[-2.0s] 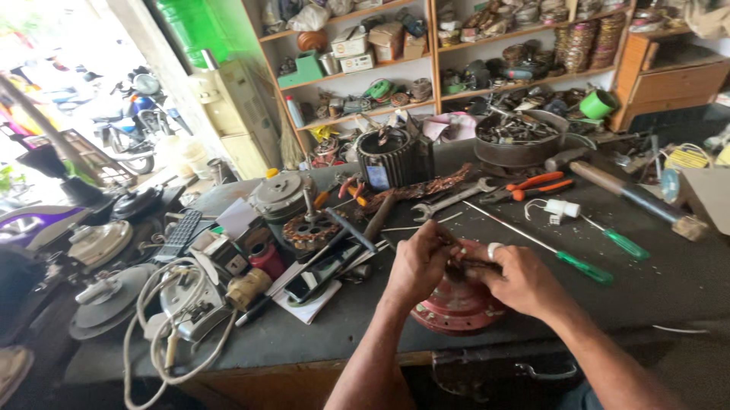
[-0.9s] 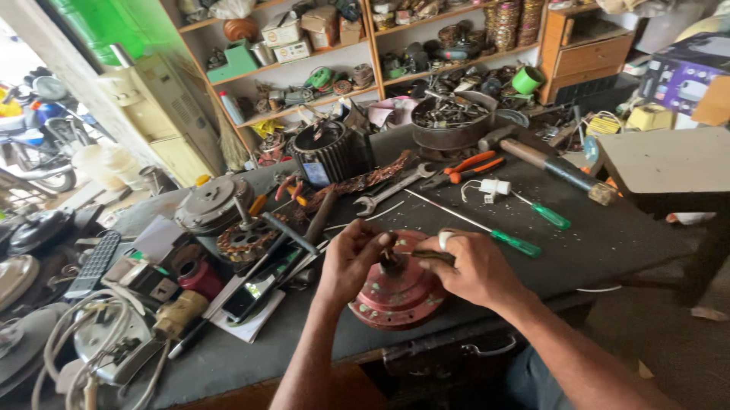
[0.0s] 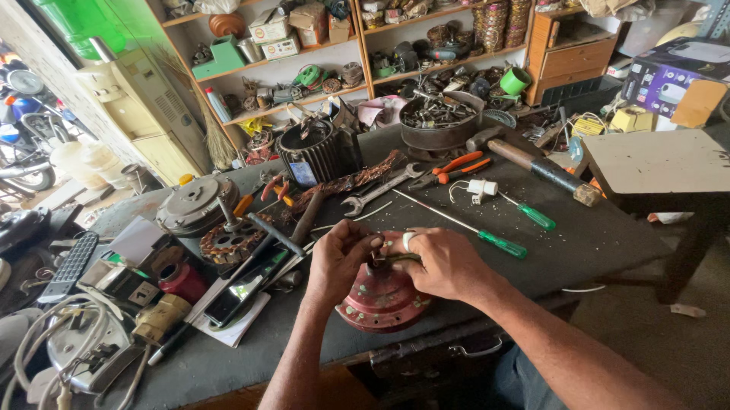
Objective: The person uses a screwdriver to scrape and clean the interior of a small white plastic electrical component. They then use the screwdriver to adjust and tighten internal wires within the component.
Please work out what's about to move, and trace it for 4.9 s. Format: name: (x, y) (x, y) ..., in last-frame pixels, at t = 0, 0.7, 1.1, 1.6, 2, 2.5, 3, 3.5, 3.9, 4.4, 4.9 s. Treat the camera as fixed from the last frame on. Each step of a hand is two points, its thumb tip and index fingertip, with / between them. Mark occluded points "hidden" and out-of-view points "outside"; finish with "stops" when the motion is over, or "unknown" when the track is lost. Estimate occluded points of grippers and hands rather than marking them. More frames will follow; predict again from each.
small yellow tester screwdriver with red cap: (404, 257) (392, 261) (422, 279) (423, 256) (406, 268) (389, 264) (397, 252) (402, 245) (400, 254) (418, 243) (435, 233)
round red fan motor housing: (382, 292) (382, 291) (381, 287) (380, 287) (379, 290) (375, 289) (383, 288) (380, 289) (382, 290) (378, 286) (385, 275)
left hand: (374, 240)/(370, 239) (374, 238)/(370, 238) (363, 234)/(366, 233) (371, 235)/(366, 238) (374, 236)/(366, 238) (373, 236)/(365, 239) (371, 239)/(362, 224) (368, 240)/(362, 222) (366, 241)/(366, 229) (361, 243)/(366, 234) (376, 263)/(365, 243)
right hand: (395, 265)/(388, 253) (394, 268)/(386, 262) (410, 287)/(402, 272) (418, 254)/(417, 237) (397, 273)/(387, 251) (391, 272)/(391, 254) (410, 250)/(396, 250) (398, 259)/(379, 238) (396, 260)/(380, 246) (400, 285)/(392, 277) (451, 213)/(441, 198)

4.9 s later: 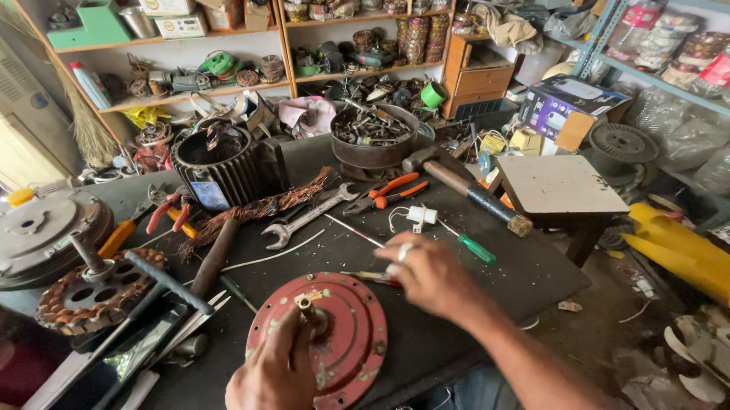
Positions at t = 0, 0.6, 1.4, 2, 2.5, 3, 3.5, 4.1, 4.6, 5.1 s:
white capacitor with wired terminal block: (421, 215) (401, 206) (309, 219) (307, 223) (273, 209) (292, 213) (289, 212) (295, 219) (296, 221) (300, 226)
left hand: (307, 331)/(293, 305) (254, 301)/(241, 291) (302, 235)/(298, 218) (299, 235)/(297, 221) (265, 227)/(262, 215) (284, 241)/(280, 223) (282, 237)/(279, 225) (298, 247)/(291, 234) (298, 244)/(287, 231) (287, 245)/(284, 231)
right hand: (396, 262)/(384, 244) (403, 213)/(393, 198) (321, 221)/(316, 214) (319, 224)/(312, 215) (346, 214)/(343, 203) (376, 209)/(372, 200) (349, 216)/(350, 210) (301, 233)/(298, 225) (309, 246)/(302, 214) (304, 249)/(300, 203)

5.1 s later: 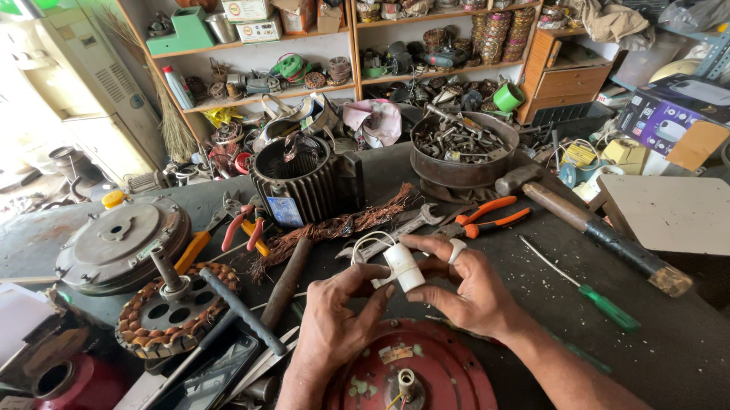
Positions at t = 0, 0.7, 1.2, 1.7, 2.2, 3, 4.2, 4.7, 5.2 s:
small yellow tester screwdriver with red cap: (476, 330) (476, 330) hidden hidden hidden hidden (478, 316) outside (478, 409)
white capacitor with wired terminal block: (403, 268) (359, 238) outside (444, 397) (446, 407) (440, 398) (434, 383) stops
left hand: (388, 291)/(384, 273) (360, 261)/(347, 246) outside outside outside/(394, 388) outside (434, 409)/(410, 379) stops
right hand: (409, 299)/(404, 239) (425, 290)/(417, 249) (417, 400)/(396, 389) (442, 362)/(408, 351) (427, 399)/(409, 348) outside/(402, 387) (493, 331)/(479, 310) outside/(480, 408) outside/(475, 405)

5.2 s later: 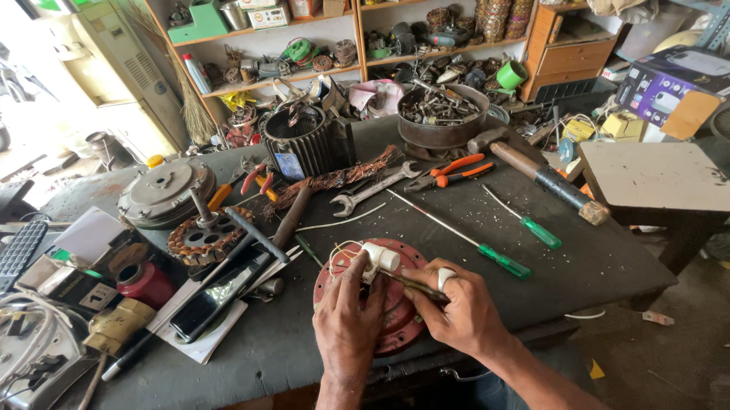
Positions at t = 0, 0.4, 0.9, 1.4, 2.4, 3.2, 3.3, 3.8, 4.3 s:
small yellow tester screwdriver with red cap: (416, 286) (413, 288) (404, 288) (397, 268) (387, 272) (450, 261) (445, 262) (388, 285) (388, 280)
right hand: (411, 292)/(406, 271) (407, 288)/(403, 272) (403, 288)/(401, 271) (402, 271)/(398, 260) (396, 282)/(397, 264) (400, 283)/(398, 264) (403, 285)/(398, 268) (394, 284)/(392, 265) (399, 279)/(401, 265)

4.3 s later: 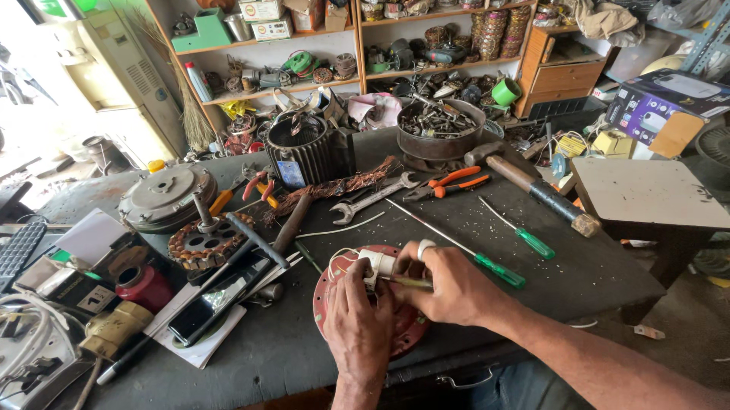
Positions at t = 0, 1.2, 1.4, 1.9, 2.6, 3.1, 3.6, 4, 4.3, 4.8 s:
small yellow tester screwdriver with red cap: (411, 281) (423, 268) (350, 237) stops
shorter green-handled screwdriver: (520, 232) (520, 232) (510, 244) (479, 278) (462, 303) (467, 306) (471, 303) (462, 304) (466, 313) (470, 313)
right hand: (402, 287)/(404, 273) (425, 265)/(421, 243) (476, 228)/(469, 204) (489, 293)/(475, 269) (467, 322)/(453, 298) (463, 318)/(453, 304) (467, 317)/(462, 298) (465, 321)/(457, 300) (463, 318)/(452, 304) (462, 324)/(446, 302)

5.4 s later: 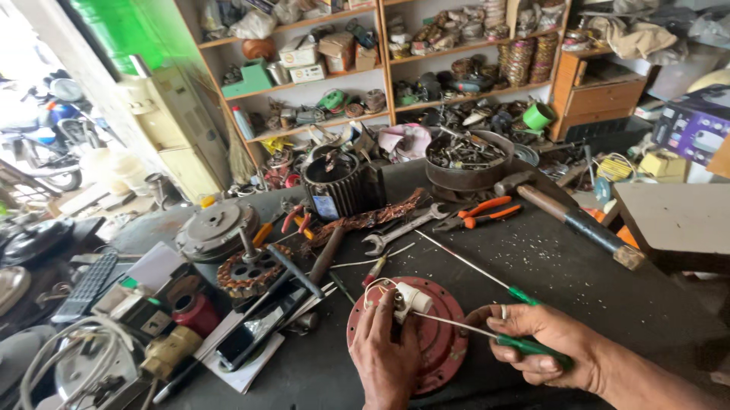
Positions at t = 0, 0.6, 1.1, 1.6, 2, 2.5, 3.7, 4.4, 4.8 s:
white capacitor with wired terminal block: (413, 298) (411, 302) (415, 301) (415, 298) (413, 297) (412, 293) (396, 294) stops
shorter green-handled screwdriver: (502, 338) (504, 351) (499, 350) (498, 349) (503, 352) (536, 267) (545, 270) stops
thin dark green hand tool: (341, 286) (341, 286) (341, 286) (341, 286) (341, 286) (341, 286) (341, 286) (361, 282) (381, 278)
left hand: (410, 315)/(393, 289) (409, 316)/(392, 290) (411, 315)/(394, 290) (413, 314)/(395, 289) (411, 312)/(393, 286) (412, 312)/(400, 309) (336, 281)/(347, 270) (348, 284)/(355, 277) (362, 264)/(356, 260)
right hand: (494, 320)/(474, 325) (492, 351)/(478, 339) (492, 359)/(475, 339) (494, 361)/(479, 343) (492, 338)/(474, 336) (530, 270)/(528, 257) (512, 308)/(513, 295) (517, 308)/(516, 300) (498, 340)/(497, 305)

